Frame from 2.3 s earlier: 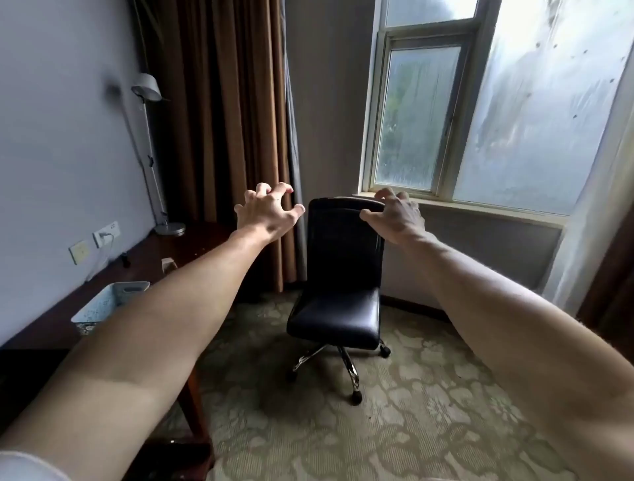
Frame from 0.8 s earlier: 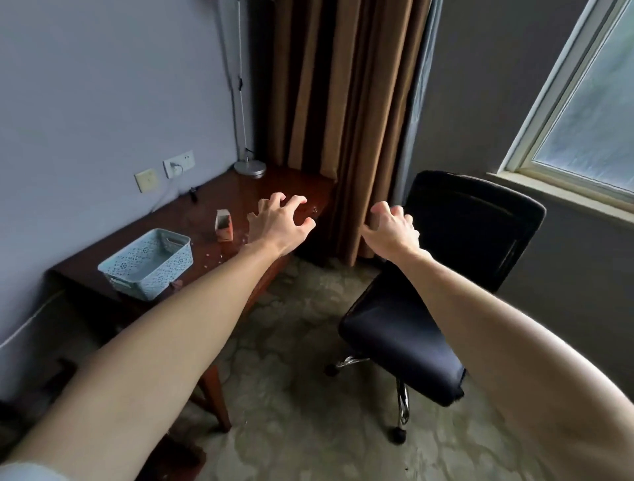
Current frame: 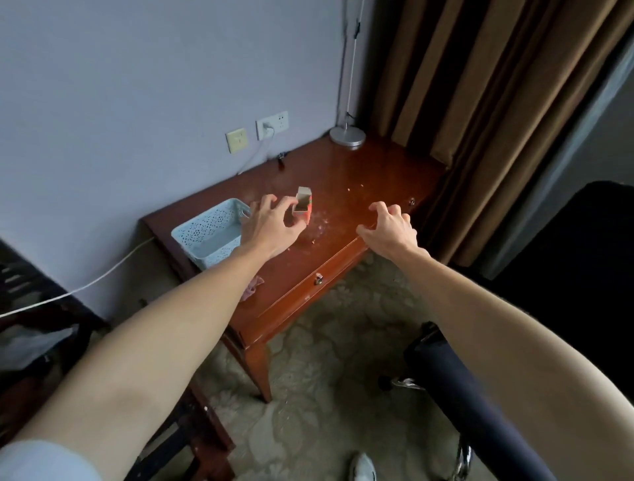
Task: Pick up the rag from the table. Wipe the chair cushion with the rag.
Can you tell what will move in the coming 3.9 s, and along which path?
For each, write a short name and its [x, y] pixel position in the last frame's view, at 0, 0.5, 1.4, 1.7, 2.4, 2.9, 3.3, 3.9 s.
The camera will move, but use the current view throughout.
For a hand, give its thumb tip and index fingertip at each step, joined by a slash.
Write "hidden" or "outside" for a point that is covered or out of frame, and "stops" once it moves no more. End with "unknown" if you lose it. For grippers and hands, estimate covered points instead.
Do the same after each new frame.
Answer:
pink rag: [253, 288] [253, 288] [253, 288] [233, 284] [237, 283] [272, 260] [336, 264] [530, 355]
left hand: [303, 220]/[295, 204] [238, 246]/[225, 232] [212, 277]/[205, 267] [204, 287]/[197, 274] [205, 295]/[198, 279] [264, 259]/[261, 247] [330, 254]/[326, 249] [533, 346]/[520, 332]
right hand: [358, 225]/[373, 206] [286, 240]/[296, 222] [240, 279]/[243, 263] [235, 291]/[232, 272] [239, 277]/[241, 278] [277, 250]/[276, 251] [343, 248]/[339, 250] [554, 341]/[540, 334]

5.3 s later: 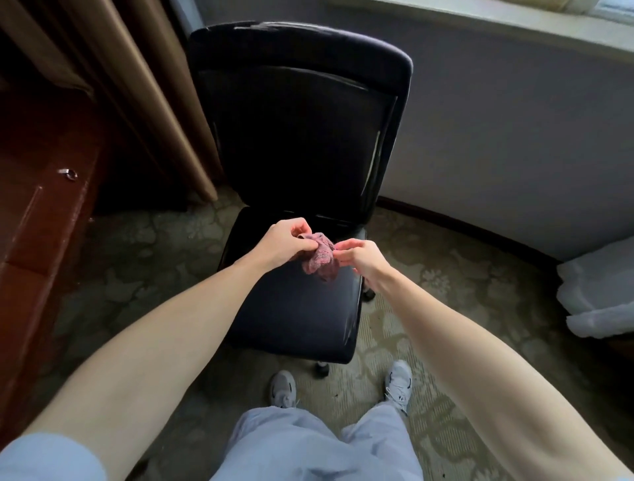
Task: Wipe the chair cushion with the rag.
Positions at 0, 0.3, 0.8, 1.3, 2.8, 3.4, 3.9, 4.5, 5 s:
pink rag: [320, 257] [359, 252] [381, 272] [375, 287] [356, 276] [355, 277] [357, 274] [355, 262] [352, 243]
left hand: [314, 247]/[309, 245] [346, 247]/[340, 248] [367, 265]/[364, 266] [354, 274]/[351, 278] [355, 282]/[335, 276] [344, 290]/[328, 282] [343, 290]/[327, 278] stops
right hand: [336, 257]/[334, 250] [373, 237]/[371, 240] [390, 253]/[393, 258] [386, 279]/[384, 272] [351, 261]/[346, 258] [352, 281]/[345, 270] [353, 277]/[346, 263] [355, 262]/[348, 251] [355, 243]/[353, 230]

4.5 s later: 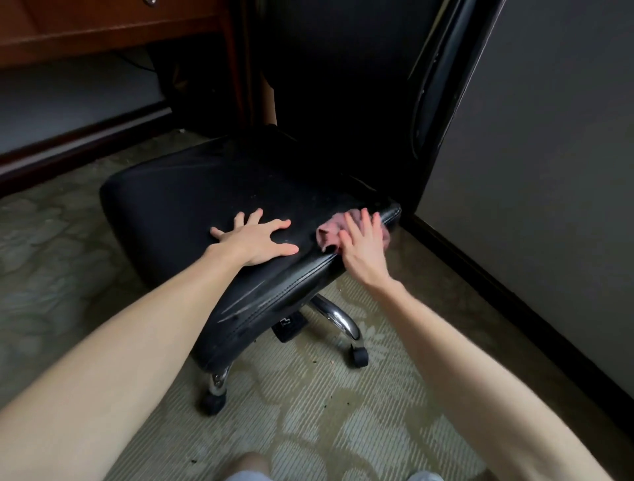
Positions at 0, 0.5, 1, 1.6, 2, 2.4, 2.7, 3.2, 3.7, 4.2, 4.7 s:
pink rag: [347, 231] [364, 213] [340, 238] [356, 220] [340, 234] [272, 296] [276, 286] [232, 319] [256, 298] [320, 248] [296, 274]
left hand: [298, 247]/[288, 219] [299, 246]/[290, 219] [279, 251]/[273, 222] [279, 254]/[273, 223] [254, 269]/[253, 238] [253, 270]/[253, 240] [250, 270]/[250, 238] [248, 271]/[250, 239] [249, 268]/[249, 238] [247, 272]/[249, 240] [269, 241]/[268, 211]
right hand: [345, 228]/[349, 216] [369, 212]/[379, 202] [322, 236]/[318, 222] [348, 219]/[346, 203] [331, 234]/[331, 216] [248, 307]/[258, 273] [258, 293]/[275, 264] [206, 335]/[222, 301] [227, 308]/[256, 270] [308, 250]/[322, 231] [281, 288]/[291, 254]

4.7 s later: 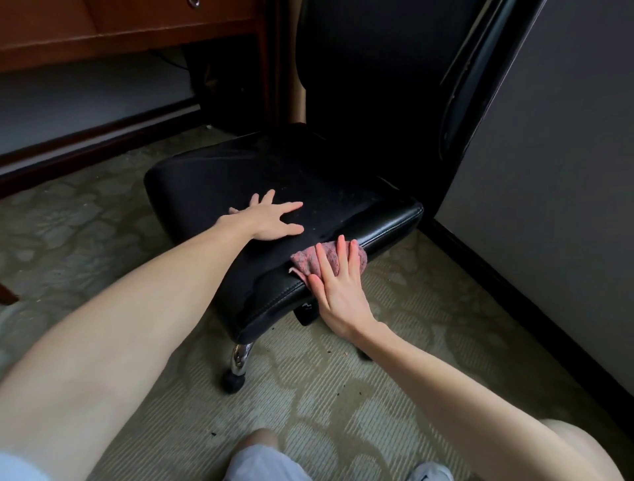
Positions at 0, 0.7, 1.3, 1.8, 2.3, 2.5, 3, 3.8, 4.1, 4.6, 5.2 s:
pink rag: [326, 261] [373, 225] [341, 219] [387, 201] [308, 262] [358, 226] [334, 250] [332, 252] [326, 252] [328, 255] [356, 233]
right hand: [312, 272]/[321, 242] [354, 222]/[358, 205] [314, 214]/[312, 198] [381, 202]/[389, 189] [301, 268]/[301, 241] [363, 227]/[362, 211] [328, 255]/[326, 229] [319, 259]/[317, 235] [327, 254]/[329, 229] [317, 264]/[317, 237] [351, 234]/[349, 214]

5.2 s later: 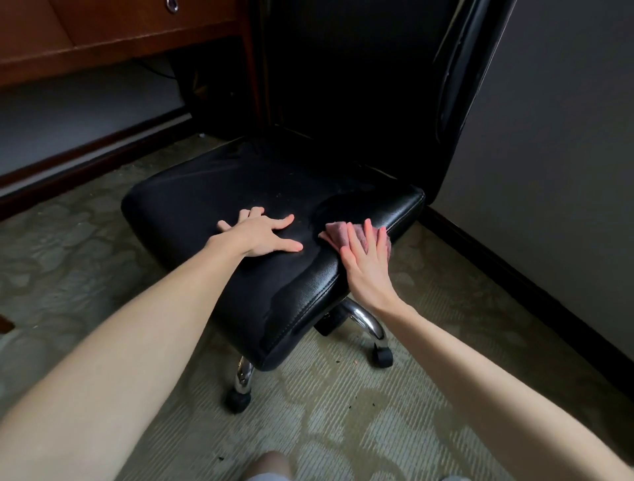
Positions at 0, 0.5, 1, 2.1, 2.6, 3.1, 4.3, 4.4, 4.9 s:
pink rag: [355, 238] [354, 211] [369, 188] [375, 168] [338, 153] [319, 153] [293, 143] [317, 145] [288, 142]
black swivel office chair: [317, 171] [315, 162] [324, 151] [317, 138] [305, 135] stops
left hand: [302, 246]/[292, 214] [305, 218]/[295, 189] [306, 180]/[306, 152] [286, 170]/[284, 145] [282, 170]/[276, 149] [278, 172]/[273, 150] [256, 170]/[248, 147] stops
right hand: [349, 240]/[346, 217] [349, 210]/[356, 188] [359, 176]/[360, 163] [359, 161]/[372, 153] [321, 148]/[326, 140] [297, 148]/[302, 141] [276, 141]/[276, 135] [302, 143]/[303, 137] [270, 142]/[269, 137]

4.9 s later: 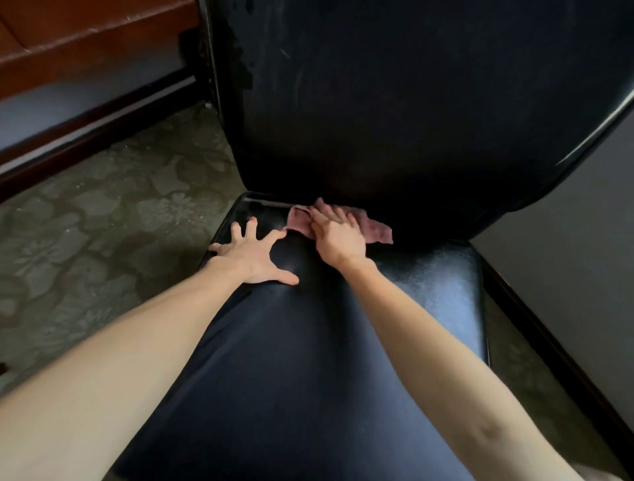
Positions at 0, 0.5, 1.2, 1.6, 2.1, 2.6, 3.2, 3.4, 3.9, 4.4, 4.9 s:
pink rag: [339, 223] [358, 231] [387, 243] [447, 258] [448, 253] [366, 234] [367, 236] [361, 239] [354, 233] [276, 227] [266, 221]
left hand: [298, 282]/[284, 229] [296, 283]/[282, 228] [318, 289]/[298, 234] [318, 289]/[298, 235] [317, 289]/[297, 236] [317, 290]/[299, 236] [318, 290]/[296, 234] [321, 271]/[304, 223] [358, 242]/[361, 219] [284, 228]/[285, 209] [269, 221]/[273, 201]
right hand: [316, 225]/[312, 208] [328, 228]/[327, 210] [358, 237]/[360, 220] [423, 248]/[430, 235] [427, 245]/[429, 233] [341, 227]/[341, 214] [336, 233]/[337, 213] [356, 232]/[363, 204] [412, 267]/[427, 234] [308, 252]/[322, 222] [307, 250]/[330, 219]

